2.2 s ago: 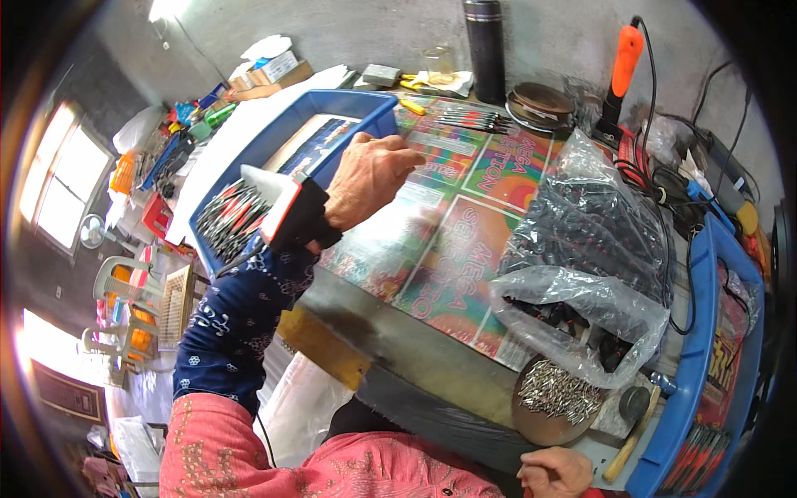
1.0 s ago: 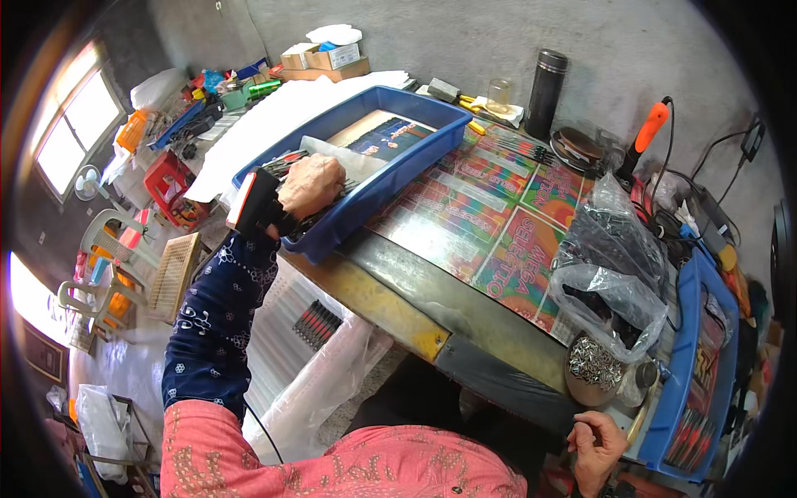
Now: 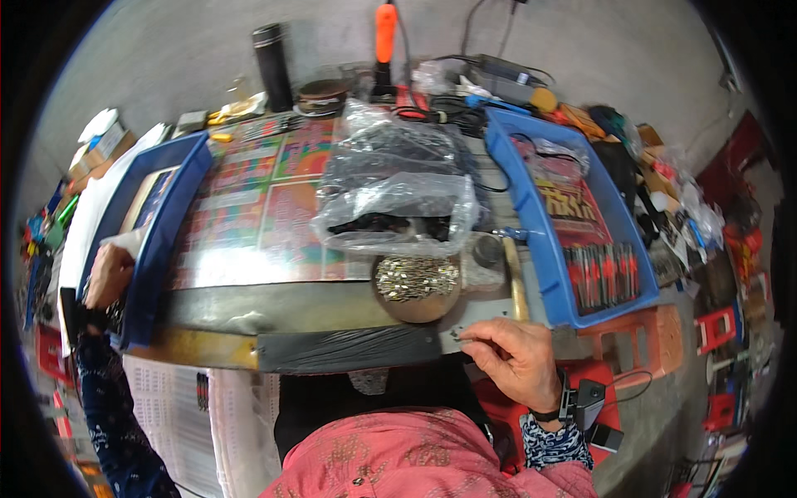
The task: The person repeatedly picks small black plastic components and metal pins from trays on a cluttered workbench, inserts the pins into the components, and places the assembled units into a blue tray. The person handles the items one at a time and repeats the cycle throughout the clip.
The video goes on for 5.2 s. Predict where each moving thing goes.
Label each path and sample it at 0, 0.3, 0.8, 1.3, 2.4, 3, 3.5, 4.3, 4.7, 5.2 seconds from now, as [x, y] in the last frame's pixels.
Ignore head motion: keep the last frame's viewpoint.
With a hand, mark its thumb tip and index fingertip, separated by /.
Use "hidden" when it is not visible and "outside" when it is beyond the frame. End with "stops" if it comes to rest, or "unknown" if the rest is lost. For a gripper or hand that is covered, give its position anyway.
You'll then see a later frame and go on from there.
red and black metal compass leg: hidden hidden hidden [142, 257] [325, 370] [355, 397] [364, 398] [361, 388] [354, 362] [358, 363]
red and black metal compass leg: hidden hidden hidden hidden [405, 376] [373, 395] [375, 397] [372, 386] [362, 362] [365, 363]
left hand: [126, 267]/[126, 263] [117, 266]/[117, 262] [106, 265]/[108, 258] [144, 262]/[144, 255] [323, 381]/[327, 363] [357, 393]/[360, 385] [364, 394]/[368, 386] [362, 375]/[365, 374] [351, 340]/[358, 341] [355, 339]/[360, 338]
right hand: [466, 350]/[471, 334] [554, 287]/[557, 281] [591, 255]/[589, 239] [587, 260]/[595, 241] [393, 385]/[390, 360] [366, 411]/[354, 359] [368, 409]/[358, 358] [363, 395]/[352, 348] [347, 364]/[335, 320] [351, 364]/[342, 325]

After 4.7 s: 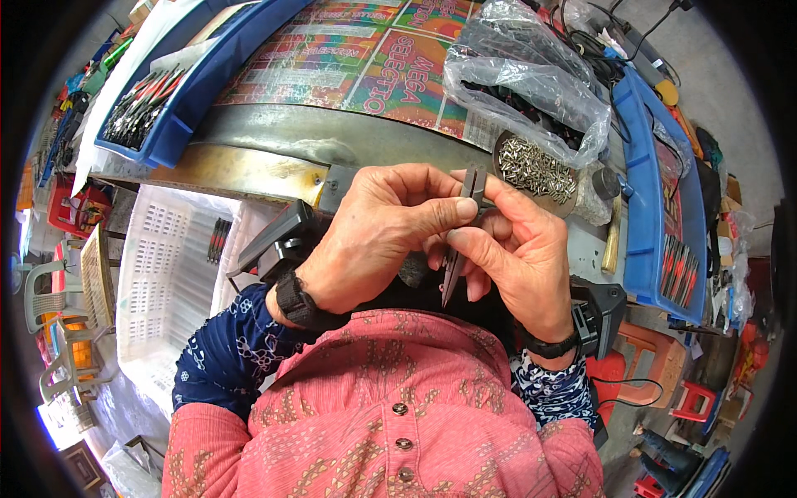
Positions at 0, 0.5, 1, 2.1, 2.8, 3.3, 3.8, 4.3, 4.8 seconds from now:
red and black metal compass leg: [458, 232] [458, 235] [460, 272] [429, 214] [418, 211] [425, 236] [435, 265] [438, 278] [431, 289]
red and black metal compass leg: [468, 234] [467, 238] [464, 276] [431, 220] [422, 217] [429, 243] [438, 272] [440, 283] [432, 294]
black plastic compass head: hidden hidden hidden hidden [515, 109] [510, 207] [490, 260] [474, 271] [456, 288]
left hand: [470, 201]/[470, 208] [472, 203]/[469, 207] [477, 272]/[482, 256] [438, 228]/[441, 203] [429, 229]/[433, 202] [432, 253]/[441, 224] [442, 280]/[451, 256] [440, 294]/[451, 268] [429, 304]/[443, 279]
right hand: [452, 230]/[449, 174] [454, 232]/[452, 185] [499, 249]/[498, 237] [539, 115]/[534, 106] [524, 115]/[517, 98] [506, 223]/[516, 193] [491, 269]/[493, 240] [479, 274]/[474, 255] [458, 297]/[453, 272]

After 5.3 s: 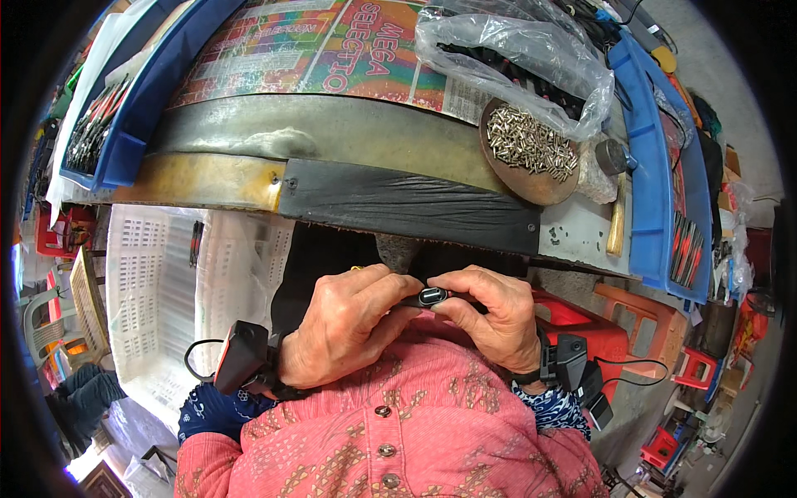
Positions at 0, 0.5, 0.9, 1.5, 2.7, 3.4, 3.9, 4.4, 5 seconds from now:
red and black metal compass leg: [406, 300] [403, 313] [404, 319] [404, 311] [391, 252] [392, 264] [398, 273] [412, 289] hidden
red and black metal compass leg: [408, 304] [406, 317] [406, 322] [407, 314] [393, 256] [394, 268] [400, 278] [415, 293] hidden
black plastic compass head: [432, 296] [427, 311] [424, 317] [429, 309] [427, 242] [428, 255] [432, 265] [449, 281] [449, 287]
small metal pin: hidden hidden hidden hidden hidden hidden [547, 196] [469, 277] [461, 281]
left hand: [410, 314]/[416, 290] [411, 325]/[412, 302] [409, 329]/[413, 307] [412, 323]/[416, 297] [403, 263]/[409, 232] [403, 269]/[412, 246] [411, 282]/[418, 255] [428, 299]/[429, 271] [428, 304]/[437, 275]
right hand: [434, 306]/[438, 281] [436, 315]/[432, 297] [432, 320]/[428, 301] [437, 317]/[433, 297] [518, 208]/[545, 171] [533, 209]/[539, 198] [549, 200]/[555, 196] [475, 274]/[488, 266] [467, 281]/[476, 271]

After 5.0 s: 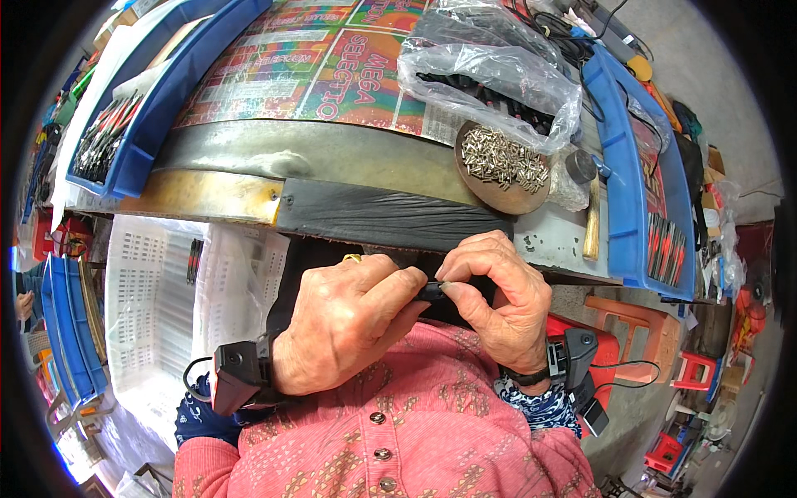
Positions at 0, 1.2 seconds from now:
right hand: [447, 285]/[454, 275] [438, 287]/[438, 270]

